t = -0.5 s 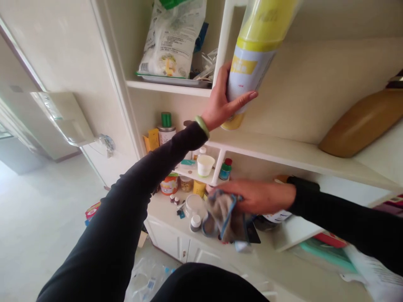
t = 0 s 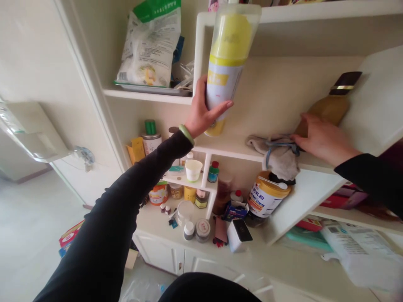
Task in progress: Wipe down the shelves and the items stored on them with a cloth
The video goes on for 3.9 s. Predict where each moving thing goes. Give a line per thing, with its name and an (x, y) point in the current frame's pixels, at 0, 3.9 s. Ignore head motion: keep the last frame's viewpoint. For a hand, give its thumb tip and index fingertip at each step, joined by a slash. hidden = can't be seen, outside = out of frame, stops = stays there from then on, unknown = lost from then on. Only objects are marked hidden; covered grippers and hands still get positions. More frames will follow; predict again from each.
left hand: (226, 107)/(215, 73) (235, 97)/(219, 86)

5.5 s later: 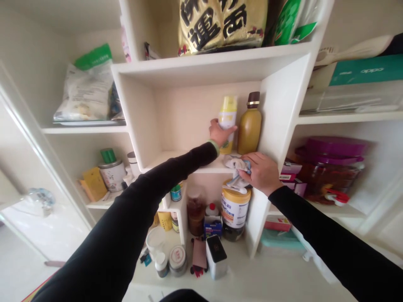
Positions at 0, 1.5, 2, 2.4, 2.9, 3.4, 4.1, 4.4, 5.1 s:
grey cloth with blue trim: (237, 169) (231, 120) (235, 115) (259, 118) (221, 107) (235, 107) (240, 108) (239, 110) (237, 113)
left hand: (237, 125)/(219, 117) (236, 135)/(223, 105) (237, 141)/(231, 111) (232, 137)/(226, 105) (235, 137)/(229, 107) (233, 135)/(224, 105) (227, 134)/(220, 107) (225, 134)/(218, 108) (222, 134)/(219, 106)
right hand: (237, 167)/(238, 162) (212, 104)/(226, 98) (220, 94)/(236, 102) (244, 96)/(246, 107) (215, 97)/(209, 97) (232, 89)/(233, 99) (248, 99)/(239, 93) (246, 105)/(237, 96) (242, 108)/(234, 104)

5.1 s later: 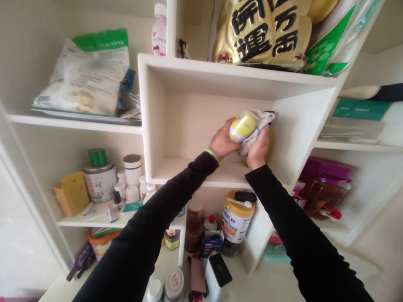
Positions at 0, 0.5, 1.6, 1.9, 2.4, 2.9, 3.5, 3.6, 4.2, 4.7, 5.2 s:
yellow and white spray can: (241, 128) (228, 136) (220, 131) (227, 134) (233, 136) (246, 137) (245, 135) (245, 137) stops
grey cloth with blue trim: (257, 128) (239, 144) (229, 160) (261, 164) (256, 175) (255, 173) (256, 175) (255, 175) (254, 175) (247, 164) (221, 188)
left hand: (239, 146)/(237, 118) (241, 132)/(229, 121) (222, 118)/(214, 118) (235, 119)/(221, 114) (242, 129)/(228, 117) (256, 130)/(240, 119) (254, 132)/(235, 122) (256, 137)/(233, 124) (245, 153)/(230, 136) (183, 185)/(180, 168) (182, 186)/(182, 174)
right hand: (267, 124)/(253, 119) (246, 126)/(235, 134) (233, 157)/(229, 154) (265, 153)/(261, 153) (256, 172)/(257, 176) (258, 172)/(259, 177) (258, 173)/(261, 180) (258, 173)/(260, 179) (258, 173)/(259, 178) (244, 146)/(238, 149) (217, 156)/(211, 158)

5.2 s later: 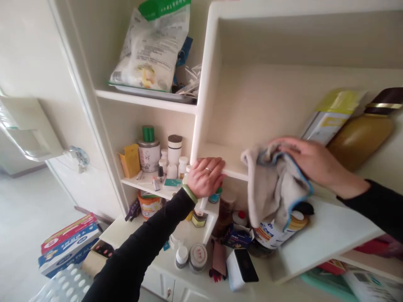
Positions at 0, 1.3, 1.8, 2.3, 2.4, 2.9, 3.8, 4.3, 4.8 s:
grey cloth with blue trim: (273, 186) (245, 196) (243, 174) (223, 172) (236, 181) (278, 181) (275, 189) (242, 185) (214, 182)
left hand: (225, 174)/(226, 161) (227, 184)/(224, 151) (232, 186)/(228, 153) (234, 186)/(223, 145) (231, 183)/(223, 143) (238, 190)/(231, 149) (231, 191)/(224, 141) (208, 162)/(217, 131) (208, 154)/(221, 121)
right hand: (277, 148)/(265, 148) (243, 179)/(227, 169) (229, 154)/(227, 151) (204, 163)/(205, 160) (227, 180)/(215, 164) (257, 162)/(253, 155) (275, 189)/(259, 167) unknown

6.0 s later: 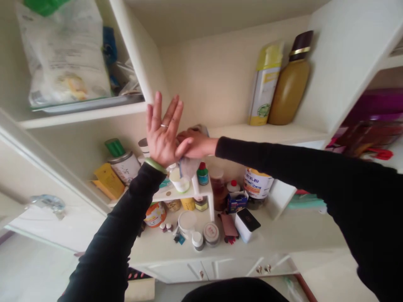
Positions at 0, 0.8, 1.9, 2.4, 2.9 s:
grey cloth with blue trim: hidden (261, 152) (357, 128) (332, 103) (383, 158)
left hand: (194, 147)/(184, 103) (193, 144)/(182, 102) (200, 131)/(181, 104) (201, 131)/(184, 108) (203, 140)/(182, 103)

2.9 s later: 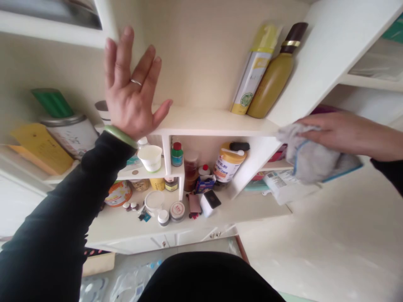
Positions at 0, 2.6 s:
grey cloth with blue trim: (315, 156) (272, 129)
right hand: (300, 127)/(295, 129) (284, 121)/(277, 118)

